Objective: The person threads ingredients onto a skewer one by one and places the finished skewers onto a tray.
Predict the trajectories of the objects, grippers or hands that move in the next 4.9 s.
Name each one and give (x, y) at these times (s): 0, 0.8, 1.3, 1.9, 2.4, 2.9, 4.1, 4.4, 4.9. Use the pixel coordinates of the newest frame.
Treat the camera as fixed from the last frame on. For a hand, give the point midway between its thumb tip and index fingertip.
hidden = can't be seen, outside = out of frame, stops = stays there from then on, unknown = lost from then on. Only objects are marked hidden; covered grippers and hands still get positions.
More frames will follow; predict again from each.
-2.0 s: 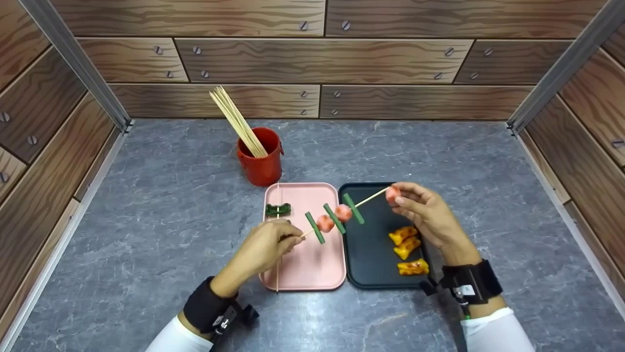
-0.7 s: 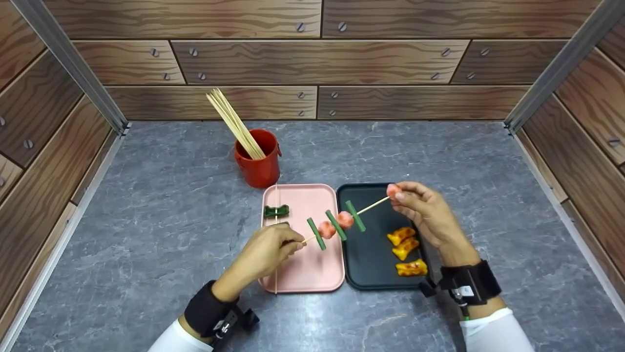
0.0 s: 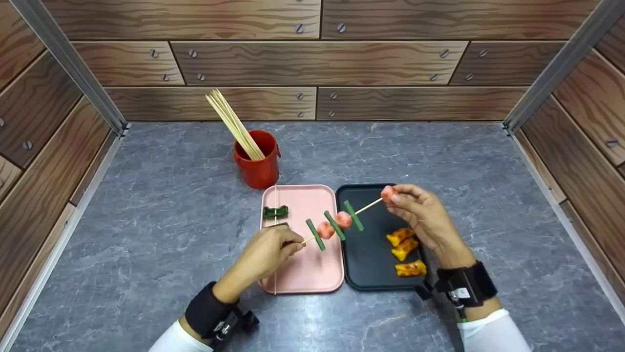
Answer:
skewer with green stalks and pink meatballs: (336, 225) (335, 226) (335, 226) (340, 226) (345, 231) (345, 229) (298, 230) stops
pink meatball: (389, 195) (388, 196) (389, 195) (377, 201) (367, 206) (363, 202) (300, 195) (300, 198) (301, 201)
left hand: (312, 249) (313, 250) (315, 251) (318, 251) (329, 262) (334, 268) (309, 262) (309, 265) (308, 269)
right hand: (399, 197) (398, 199) (398, 199) (386, 208) (377, 210) (377, 205) (379, 206) (383, 206) (388, 204)

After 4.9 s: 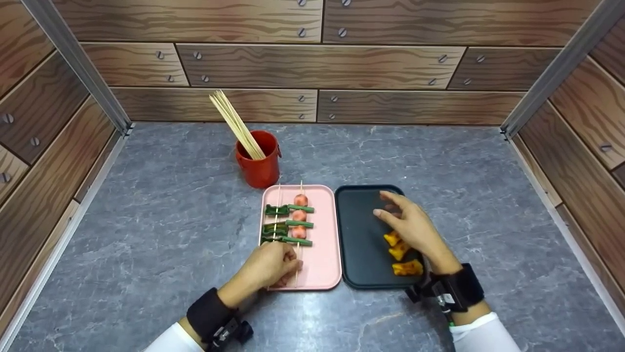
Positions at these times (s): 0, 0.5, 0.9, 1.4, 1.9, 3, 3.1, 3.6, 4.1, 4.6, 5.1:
bamboo skewer: hidden hidden hidden hidden (236, 131) (220, 125) (217, 124) (188, 118) (222, 138) (269, 165) (305, 188)
left hand: (307, 268) (296, 231) (272, 193) (250, 155) (242, 138) (229, 128) (226, 126) (202, 123) (231, 140) (275, 168) (306, 185)
right hand: (386, 204) (390, 202) (389, 204) (396, 209) (411, 212) (415, 220) (415, 220) (415, 219) (412, 208) (389, 209) (371, 220)

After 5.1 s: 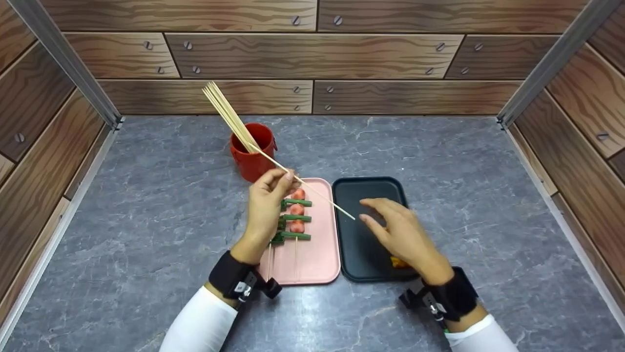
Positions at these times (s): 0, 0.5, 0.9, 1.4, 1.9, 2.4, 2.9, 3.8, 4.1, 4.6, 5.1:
bamboo skewer: (303, 182) (310, 190) (312, 191) (314, 184) (326, 177) (329, 186) (327, 200) (330, 214) (331, 221) (334, 234) (337, 241)
orange grilled food piece: (398, 227) (398, 227) (398, 227) (398, 227) (398, 227) (398, 227) (393, 228) (390, 221) (390, 210) (389, 200) (393, 194)
left hand: (303, 179) (314, 188) (319, 191) (344, 211) (343, 215) (331, 226) (322, 232) (325, 240) (326, 244) (328, 253) (328, 260)
right hand: (370, 213) (360, 225) (356, 233) (355, 233) (373, 218) (397, 213) (401, 224) (398, 225) (398, 217) (398, 207) (400, 203)

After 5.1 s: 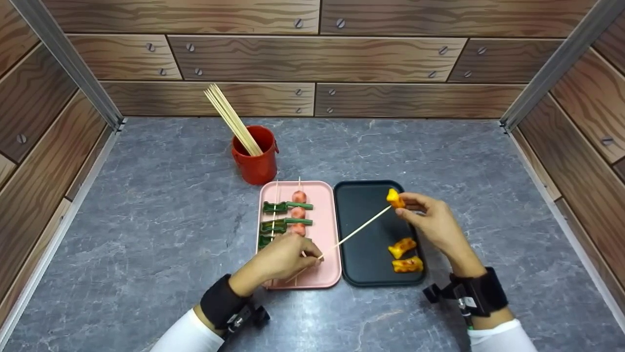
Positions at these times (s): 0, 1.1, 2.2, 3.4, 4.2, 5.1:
bamboo skewer: (338, 245) (337, 247) (337, 242) (349, 226) stops
orange grilled food piece: (395, 199) (390, 200) (382, 202) (383, 196) (354, 219) (344, 228)
left hand: (329, 264) (327, 265) (330, 259) (329, 250) stops
right hand: (402, 207) (399, 208) (392, 213) (395, 208) (364, 232) (363, 235)

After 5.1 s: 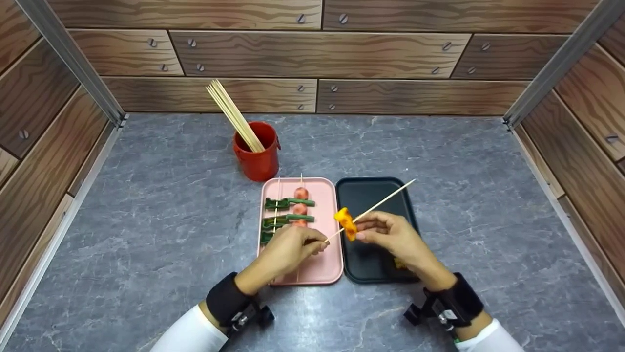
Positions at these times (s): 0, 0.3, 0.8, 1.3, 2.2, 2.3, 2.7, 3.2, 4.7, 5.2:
orange grilled food piece: (401, 246) (401, 246) (401, 246) (402, 244) (399, 234) (398, 231) (398, 218) (402, 205) (419, 189) (418, 187)
right hand: (365, 232) (380, 225) (399, 230) (408, 239) (405, 237) (405, 234) (406, 224) (410, 212) (425, 198) (424, 198)

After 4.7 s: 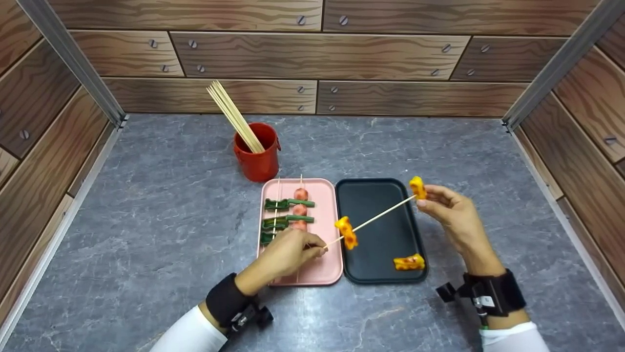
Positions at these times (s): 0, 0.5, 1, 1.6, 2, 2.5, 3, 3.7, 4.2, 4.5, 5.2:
orange grilled food piece: (418, 190) (417, 189) (410, 191) (410, 192) (409, 191) (401, 195) (396, 196) (376, 209) (368, 216) stops
right hand: (425, 199) (424, 199) (419, 201) (416, 203) (417, 201) (411, 207) (407, 209) (388, 220) (378, 227) (383, 225) (395, 230)

